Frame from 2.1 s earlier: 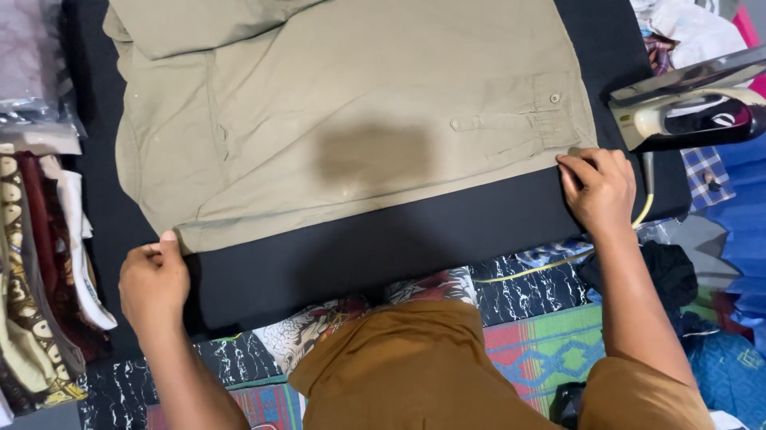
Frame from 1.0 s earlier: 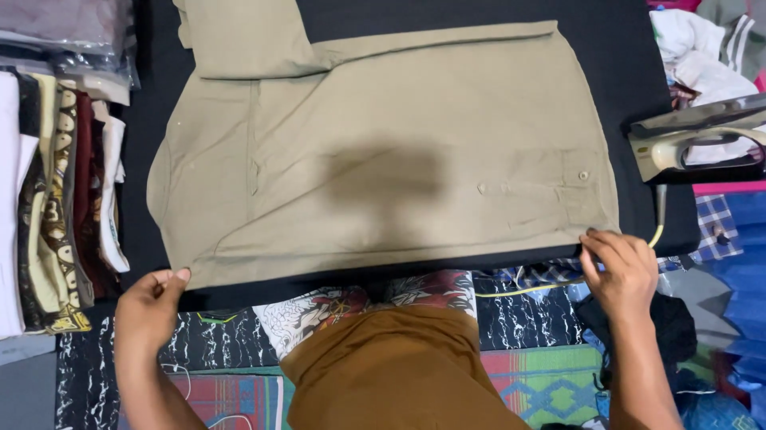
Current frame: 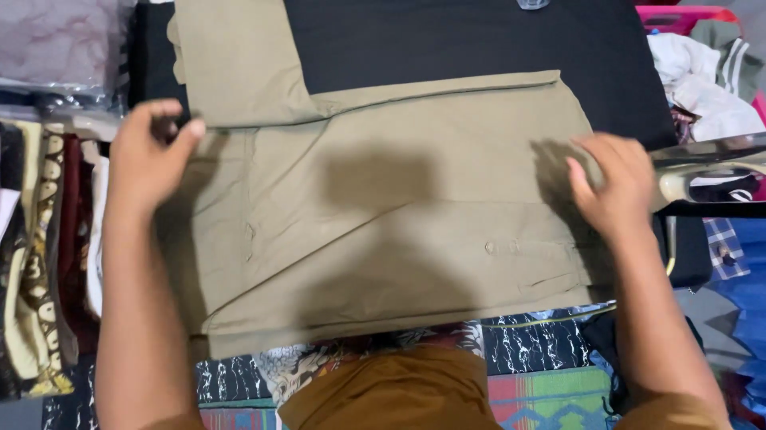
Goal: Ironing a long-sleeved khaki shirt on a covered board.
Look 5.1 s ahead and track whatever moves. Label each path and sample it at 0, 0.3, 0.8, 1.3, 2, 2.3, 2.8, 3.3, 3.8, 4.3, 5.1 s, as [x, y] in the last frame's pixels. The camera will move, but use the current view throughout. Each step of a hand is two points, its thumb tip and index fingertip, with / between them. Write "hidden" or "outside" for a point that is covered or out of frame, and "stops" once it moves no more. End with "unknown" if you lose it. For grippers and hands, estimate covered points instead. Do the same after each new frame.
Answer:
khaki long-sleeved shirt: [389, 209] [387, 205] [384, 182] [381, 179] [397, 177] stops
steam iron with black handle: [716, 176] [716, 176] [716, 176] [716, 176] [716, 176] [716, 176] [721, 142] [558, 162] [547, 136] [548, 116] [580, 107]
left hand: [194, 129]/[175, 109] [225, 70]/[204, 64] outside outside [296, 124]/[258, 64] [381, 153]/[367, 101] [415, 160]/[407, 116] [417, 160]/[407, 117] [387, 122]/[368, 83] [393, 116]/[372, 74] [454, 119]/[440, 75]
right hand: [576, 158]/[577, 141] [528, 97]/[531, 60] [525, 41]/[539, 29] [520, 136]/[530, 99] [580, 175]/[597, 146] [706, 213]/[713, 236] outside/[753, 153] [519, 149]/[552, 142] [509, 115]/[545, 121] [513, 90]/[558, 105] [563, 60]/[603, 82]

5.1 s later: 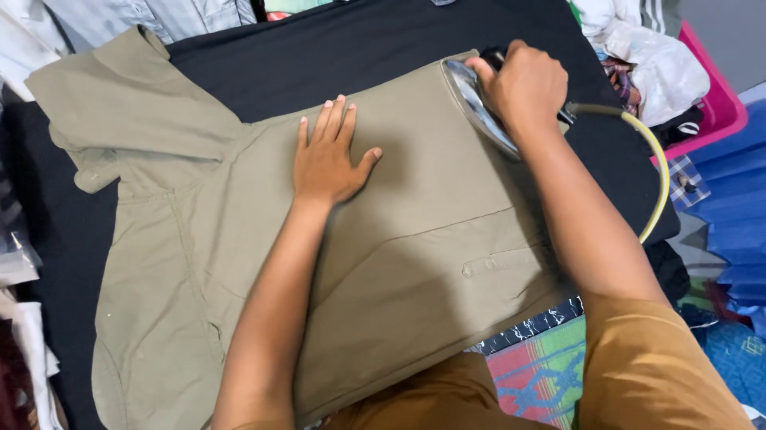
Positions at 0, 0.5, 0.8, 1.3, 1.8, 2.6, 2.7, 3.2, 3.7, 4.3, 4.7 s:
steam iron with black handle: [497, 105] [511, 126] [520, 123] [518, 107] [511, 167] [479, 167] [475, 170] [434, 183] [416, 175] [413, 169] [412, 170]
left hand: [378, 149]/[351, 107] [375, 146]/[349, 103] [372, 147]/[347, 103] [371, 149]/[346, 104] [369, 147]/[344, 103] [341, 165]/[320, 124] [323, 184]/[293, 140] [276, 219]/[243, 176] [282, 221]/[246, 177] stops
right hand: [468, 60]/[514, 70] [478, 91]/[527, 99] [487, 82]/[533, 95] [488, 64]/[528, 68] [473, 168]/[506, 156] [451, 163]/[488, 154] [447, 164]/[483, 154] [403, 180]/[440, 170] [385, 169]/[425, 159] [381, 165]/[420, 153] [378, 171]/[416, 153]

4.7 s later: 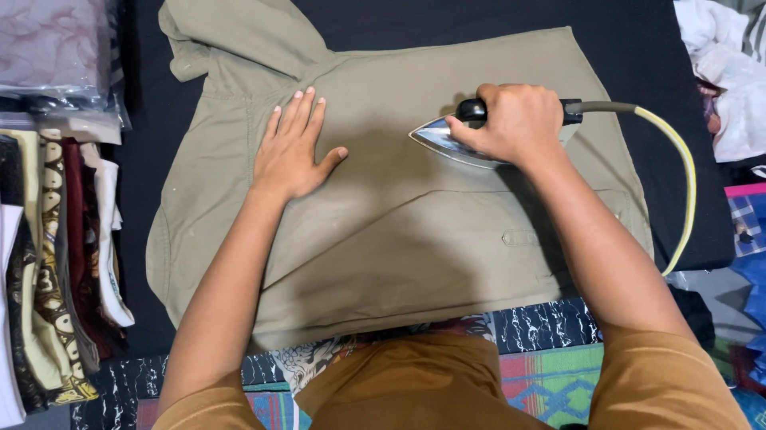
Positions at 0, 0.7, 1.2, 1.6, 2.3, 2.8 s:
steam iron with black handle: [483, 131] [482, 122] [486, 94] [470, 101] [418, 118] [399, 109]
left hand: [348, 153]/[322, 105] [347, 148]/[321, 100] [346, 150]/[322, 100] [347, 157]/[322, 107] [215, 93]/[196, 93] [208, 86]/[193, 88]
right hand: [449, 125]/[491, 119] [450, 107]/[491, 106] [454, 67]/[492, 78] [432, 82]/[471, 80] [376, 111]/[415, 100] [356, 101]/[395, 93]

